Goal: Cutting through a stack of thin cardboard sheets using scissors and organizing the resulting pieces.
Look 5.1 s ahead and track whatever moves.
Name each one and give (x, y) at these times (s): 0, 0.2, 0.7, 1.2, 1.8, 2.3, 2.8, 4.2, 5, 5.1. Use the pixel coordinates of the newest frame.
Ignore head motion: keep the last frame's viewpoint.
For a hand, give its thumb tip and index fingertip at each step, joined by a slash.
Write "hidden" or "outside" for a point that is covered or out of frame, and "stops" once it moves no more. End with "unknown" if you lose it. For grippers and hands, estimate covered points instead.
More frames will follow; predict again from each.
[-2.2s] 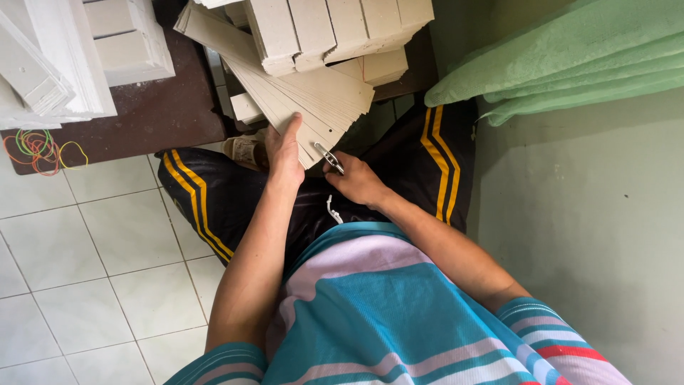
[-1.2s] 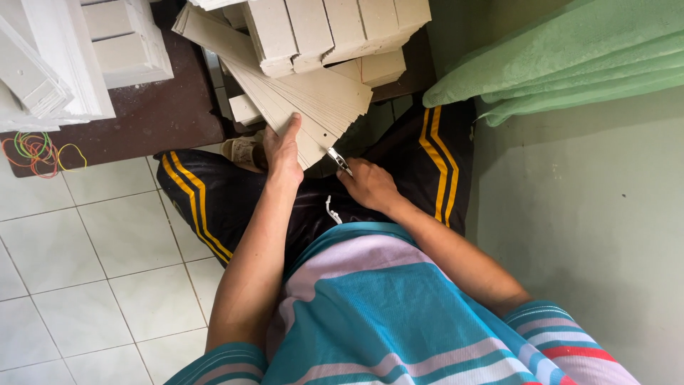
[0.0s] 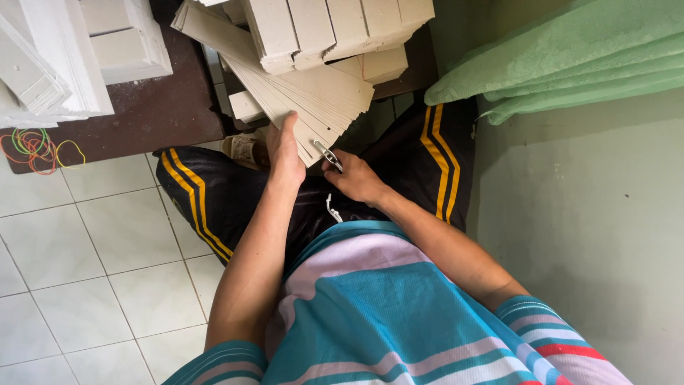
metal hole punch pliers: (330, 157) (333, 153) (340, 158) (329, 159) (338, 151) (347, 157) (343, 160) (339, 158) (332, 155) (334, 155)
left hand: (298, 111)/(291, 110) (300, 114)/(290, 112) (301, 116)/(289, 117) (305, 111)/(293, 113) (302, 114)/(291, 113) (283, 111)/(285, 106) (289, 118)/(286, 117) (299, 116)/(290, 118) stops
right hand: (324, 174)/(324, 170) (331, 169)/(329, 165) (338, 168)/(347, 173) (326, 170)/(332, 178) (337, 166)/(338, 159) (344, 166)/(351, 168) (341, 169)/(350, 178) (336, 170)/(348, 174) (328, 172)/(327, 167) (328, 169)/(329, 165)

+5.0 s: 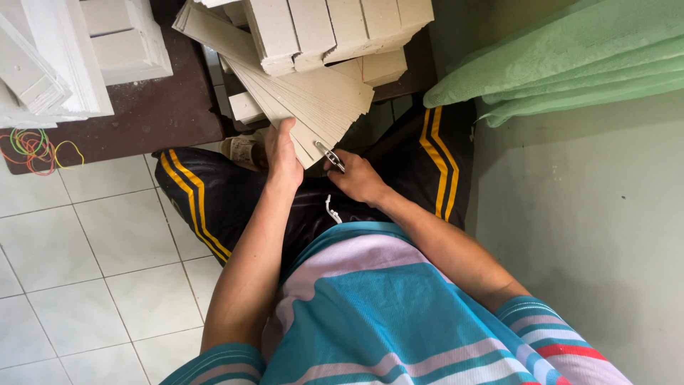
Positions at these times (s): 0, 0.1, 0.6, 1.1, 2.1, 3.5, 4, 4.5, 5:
metal hole punch pliers: (331, 157) (333, 157) (345, 157) (342, 162) (334, 156) (332, 157) (340, 155) (340, 161) (329, 160)
left hand: (300, 113)/(294, 110) (298, 117)/(292, 112) (298, 114)/(292, 112) (287, 120)/(286, 115) (296, 120)/(291, 117) (296, 116)/(292, 112) (298, 114)/(293, 110) (287, 119)/(287, 114) (289, 118)/(290, 113)
right hand: (327, 173)/(327, 169) (328, 171)/(328, 167) (342, 168)/(343, 169) (337, 172)/(345, 177) (333, 169)/(343, 166) (331, 170)/(330, 166) (341, 172)/(342, 167) (338, 172)/(348, 178) (323, 175)/(330, 173)

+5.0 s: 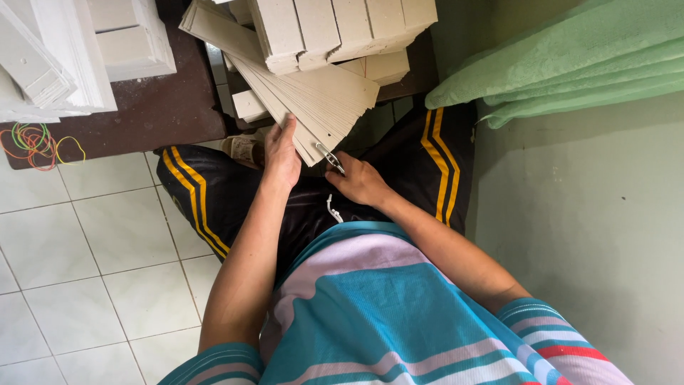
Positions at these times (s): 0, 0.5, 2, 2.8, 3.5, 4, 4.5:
right hand: (325, 174)/(332, 173) (339, 165)/(347, 156) (331, 174)/(330, 170) (334, 171)/(345, 174) (319, 175)/(321, 173) (336, 163)/(349, 158) (335, 168)/(346, 169)

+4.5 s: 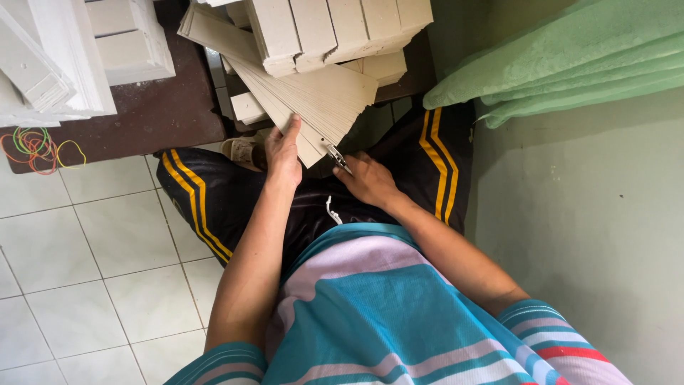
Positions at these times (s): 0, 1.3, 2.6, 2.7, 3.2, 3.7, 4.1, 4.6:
metal hole punch pliers: (338, 157) (329, 164) (332, 165) (330, 165) (327, 163) (335, 166) (373, 123) (376, 101)
left hand: (299, 117)/(296, 119) (285, 119)/(288, 118) (295, 117)/(296, 118) (295, 117)/(296, 118) (296, 115)/(298, 114) (293, 112)/(296, 111) (291, 112)/(288, 111) (310, 97)/(297, 104)
right hand: (334, 170)/(345, 170) (325, 174)/(336, 181) (330, 177)/(338, 182) (326, 179)/(337, 183) (324, 178)/(322, 175) (334, 177)/(335, 173) (365, 141)/(366, 130) (362, 105)/(355, 102)

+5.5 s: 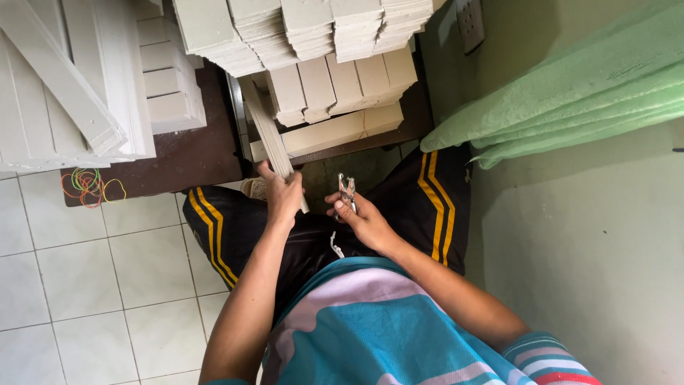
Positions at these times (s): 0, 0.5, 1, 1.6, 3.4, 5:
metal hole punch pliers: (346, 195) (384, 185) (396, 179) (390, 177) hidden (449, 187)
stack of hole-punched cardboard strips: (269, 137) (218, 127) outside (32, 57) hidden hidden
left hand: (293, 174)/(267, 161) (242, 174)/(215, 163) outside (62, 79)/(59, 107) unknown
right hand: (335, 201)/(328, 200) (374, 192)/(371, 186) (385, 187)/(380, 182) (381, 185)/(377, 181) (590, 325)/(606, 330) (421, 191)/(414, 186)

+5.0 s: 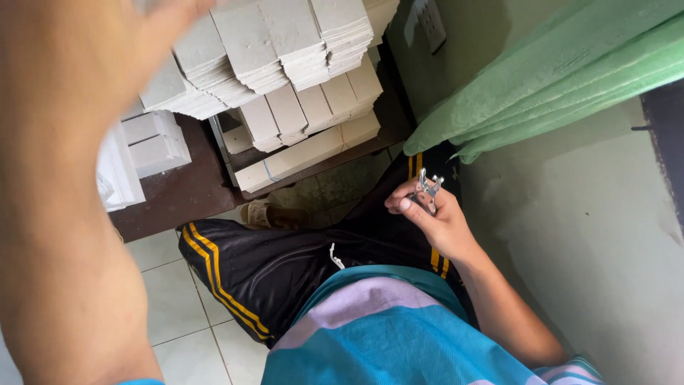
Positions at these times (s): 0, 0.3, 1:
metal hole punch pliers: (425, 194) (406, 185) (301, 200)
stack of plain cardboard strips: hidden (234, 258) (239, 187)
right hand: (399, 201)/(392, 197) (390, 193)/(376, 199) (281, 227)/(284, 206)

